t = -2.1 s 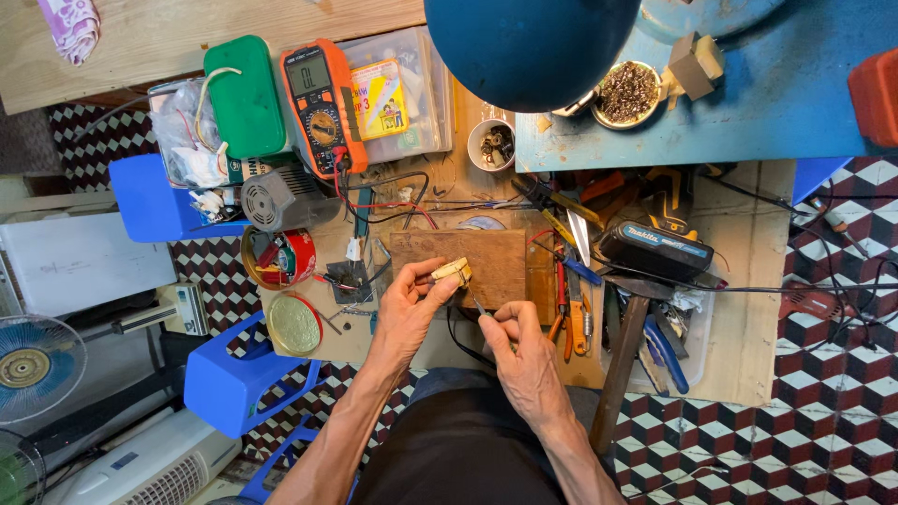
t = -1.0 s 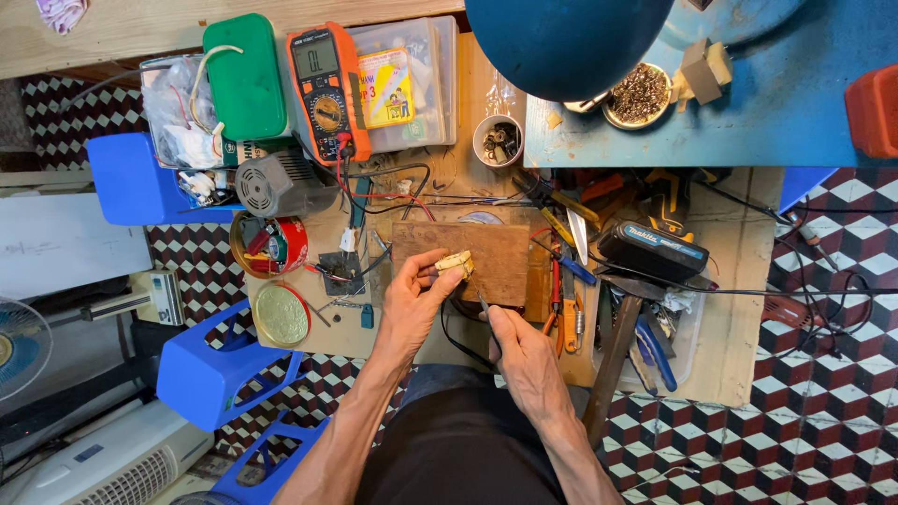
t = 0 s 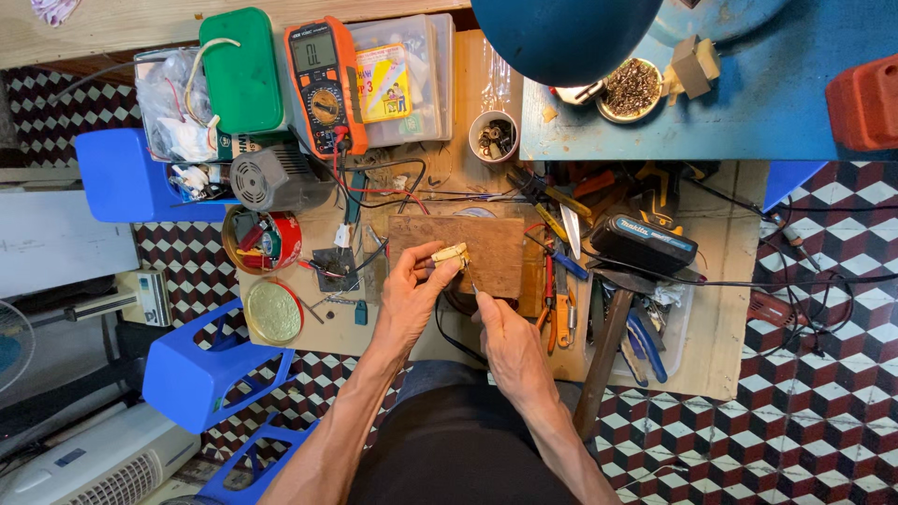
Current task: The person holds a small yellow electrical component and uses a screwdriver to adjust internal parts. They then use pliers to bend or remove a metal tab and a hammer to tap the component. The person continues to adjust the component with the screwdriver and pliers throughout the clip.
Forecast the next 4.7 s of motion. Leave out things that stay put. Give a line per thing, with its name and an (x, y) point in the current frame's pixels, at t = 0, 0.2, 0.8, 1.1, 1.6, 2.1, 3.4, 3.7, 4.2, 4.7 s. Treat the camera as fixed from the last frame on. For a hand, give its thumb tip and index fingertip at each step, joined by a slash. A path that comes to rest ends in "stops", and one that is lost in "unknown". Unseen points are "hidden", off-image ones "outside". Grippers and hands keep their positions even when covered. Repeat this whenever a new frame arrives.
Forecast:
right hand: (487, 296)/(480, 316) (488, 300)/(481, 319) (490, 294)/(484, 317) (495, 298)/(485, 324) (489, 298)/(486, 317) (503, 291)/(477, 326) (494, 293)/(481, 329) (493, 292)/(488, 318) (505, 303)/(483, 339) (504, 301)/(486, 336)

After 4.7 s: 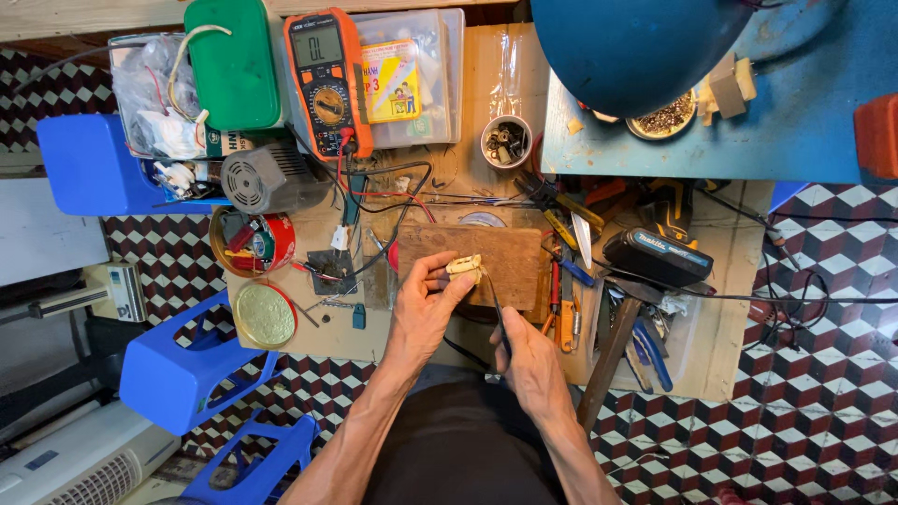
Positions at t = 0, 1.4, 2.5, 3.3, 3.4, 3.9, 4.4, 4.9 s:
small yellow transformer: (464, 267) (468, 263) (476, 252) (495, 249) (495, 246) (487, 223) (511, 185) (517, 182)
green-handled utility knife: (501, 323) (503, 318) (520, 253) (561, 237) (565, 238) (578, 272) (576, 243) (520, 213)
left hand: (468, 279)/(455, 256) (472, 275)/(460, 252) (482, 274)/(474, 242) (488, 269)/(487, 238) (488, 266)/(486, 234) (435, 213)/(477, 205) (479, 156)/(511, 142) (488, 149)/(521, 142)
right hand: (515, 312)/(494, 345) (514, 301)/(495, 338) (497, 263)/(495, 262) (527, 241)/(522, 250) (534, 239)/(528, 245) (548, 280)/(551, 259) (549, 243)/(569, 190) (511, 225)/(544, 160)

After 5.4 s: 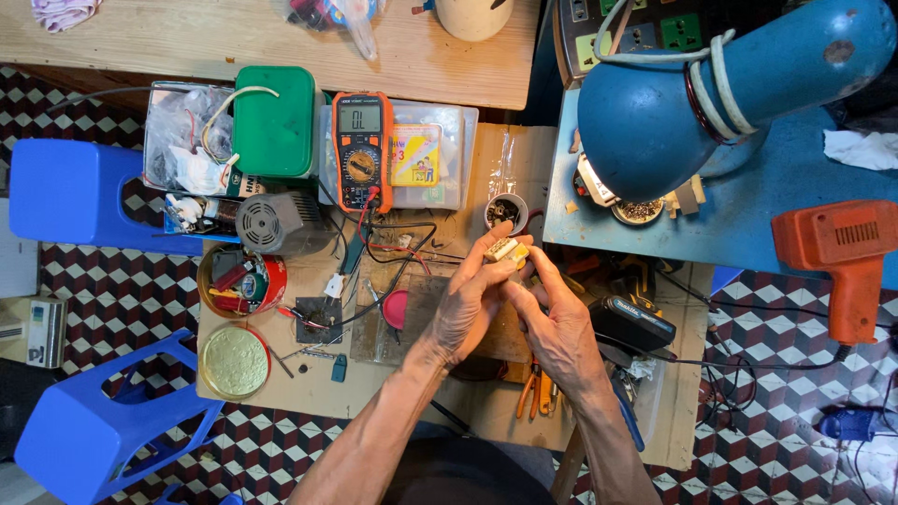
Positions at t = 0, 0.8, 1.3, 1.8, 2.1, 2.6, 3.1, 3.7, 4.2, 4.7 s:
small yellow transformer: (507, 254) (499, 273) (485, 280) (479, 293) (462, 305) (457, 303) (456, 301) (452, 305) (459, 308) (459, 312)
green-handled utility knife: (524, 274) (524, 275) (496, 301) (487, 311) (552, 384) (484, 350) (452, 336) (450, 339) (456, 341) (463, 343)
left hand: (505, 261)/(512, 225) (499, 285)/(500, 239) (475, 294)/(486, 254) (464, 300)/(479, 263) (448, 303)/(470, 281) (437, 284)/(465, 279) (427, 281)/(472, 285) (421, 289)/(462, 284) (432, 285)/(465, 295) (428, 299)/(460, 297)
right hand: (512, 290)/(530, 244) (519, 290)/(523, 262) (495, 317)/(507, 276) (488, 327)/(502, 290) (536, 332)/(533, 302) (484, 360)/(501, 309) (450, 350)/(471, 304) (450, 356)/(464, 305) (455, 355)/(468, 308) (460, 353)/(473, 308)

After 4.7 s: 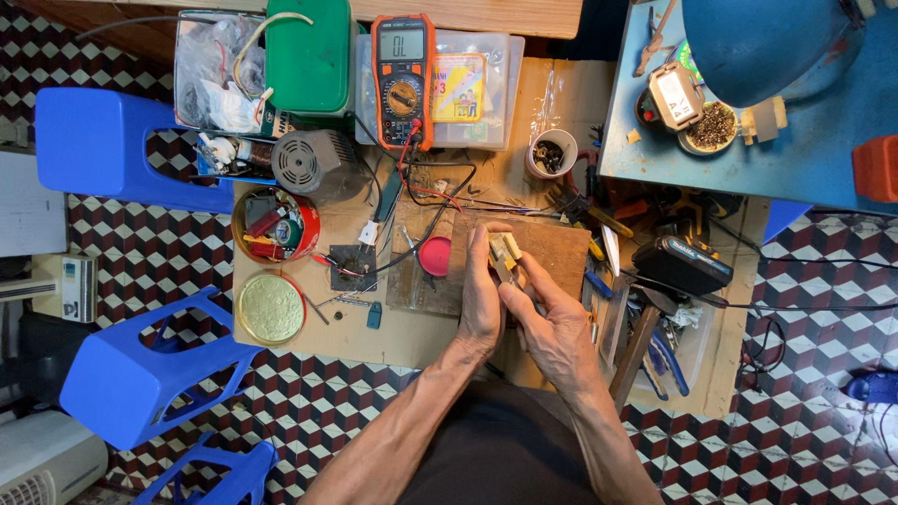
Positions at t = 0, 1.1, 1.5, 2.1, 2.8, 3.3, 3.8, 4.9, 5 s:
green-handled utility knife: (509, 282) (535, 302) (540, 298) (530, 302) (514, 284) (510, 288) (514, 290) stops
left hand: (473, 238)/(505, 237) (491, 230)/(524, 258) (486, 231)/(525, 253) (493, 226)/(526, 255) (489, 229)/(529, 252) (487, 235)/(533, 255) (497, 233)/(534, 261) (488, 251)/(519, 248) (505, 266)/(515, 248)
right hand: (508, 291)/(519, 248) (515, 306)/(520, 265) (518, 297)/(523, 258) (512, 302)/(522, 254) (514, 300)/(521, 259) (515, 305)/(525, 257) stops

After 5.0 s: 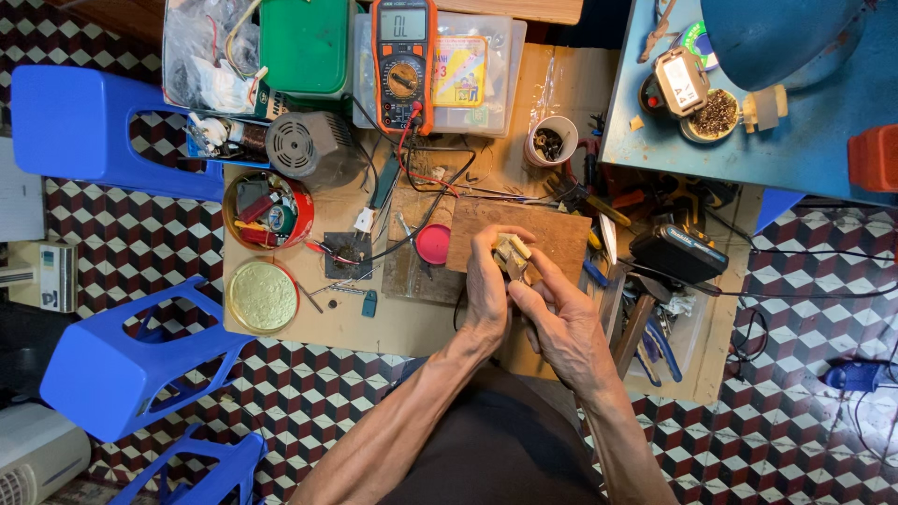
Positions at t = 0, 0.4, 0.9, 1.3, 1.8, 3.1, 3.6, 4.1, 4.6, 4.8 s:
small yellow transformer: (512, 254) (512, 253) (511, 256) (511, 255) (510, 254) (496, 247) (502, 241) (497, 237) (496, 236) (523, 242)
green-handled utility knife: (521, 278) (519, 278) (523, 277) (527, 279) (528, 279) (617, 308) (586, 291) stops
hammer with wooden handle: (630, 339) (630, 339) (630, 339) (630, 339) (630, 339) (630, 339) (625, 354) (619, 351) (667, 379) (649, 391)
left hand: (506, 252)/(516, 235) (487, 227)/(528, 250) (486, 231)/(525, 250) (494, 228)/(527, 255) (491, 227)/(527, 252) (484, 235)/(498, 231) (487, 236)/(499, 229) (476, 224)/(496, 227) (508, 245)/(498, 220) (525, 261)/(523, 210)
right hand: (519, 291)/(528, 249) (524, 294)/(526, 250) (526, 292)/(526, 252) (527, 295)/(526, 256) (528, 296)/(528, 261) (597, 304)/(609, 291) (628, 322)/(655, 322) (613, 318)/(652, 307) (650, 336)/(657, 337) (628, 341)/(628, 345)

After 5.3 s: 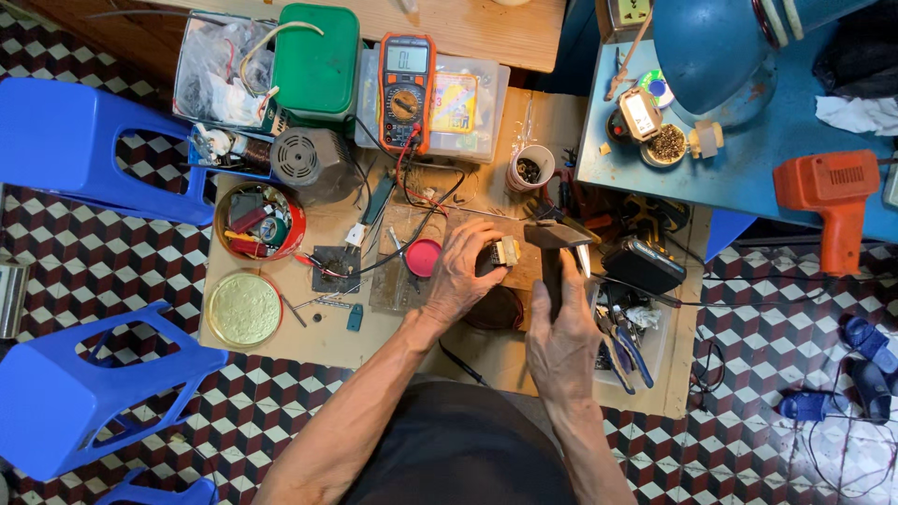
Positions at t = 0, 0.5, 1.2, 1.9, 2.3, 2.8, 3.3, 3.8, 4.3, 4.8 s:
small yellow transformer: (505, 252) (502, 254) (510, 272) (504, 259) (504, 258) (509, 245) (507, 240) (500, 229) (508, 251) (516, 250)
hammer with wooden handle: (553, 288) (485, 281) (428, 336) (413, 283) (429, 294) (428, 323) (427, 325) (441, 310) (421, 293) (460, 295)
left hand: (503, 268)/(497, 232) (507, 267)/(497, 234) (510, 290)/(514, 253) (509, 272)/(505, 242) (508, 272)/(503, 239) (518, 269)/(501, 224) (511, 256)/(503, 225) (506, 247)/(497, 213) (509, 268)/(511, 234) (511, 264)/(513, 232)
right hand: (539, 288)/(558, 257) (529, 287)/(542, 257) (553, 317)/(572, 290) (532, 290)/(546, 252) (528, 284)/(540, 252) (549, 300)/(568, 268) (542, 298)/(558, 265) (542, 282)/(564, 250) (534, 275)/(545, 242) (549, 280)/(561, 253)

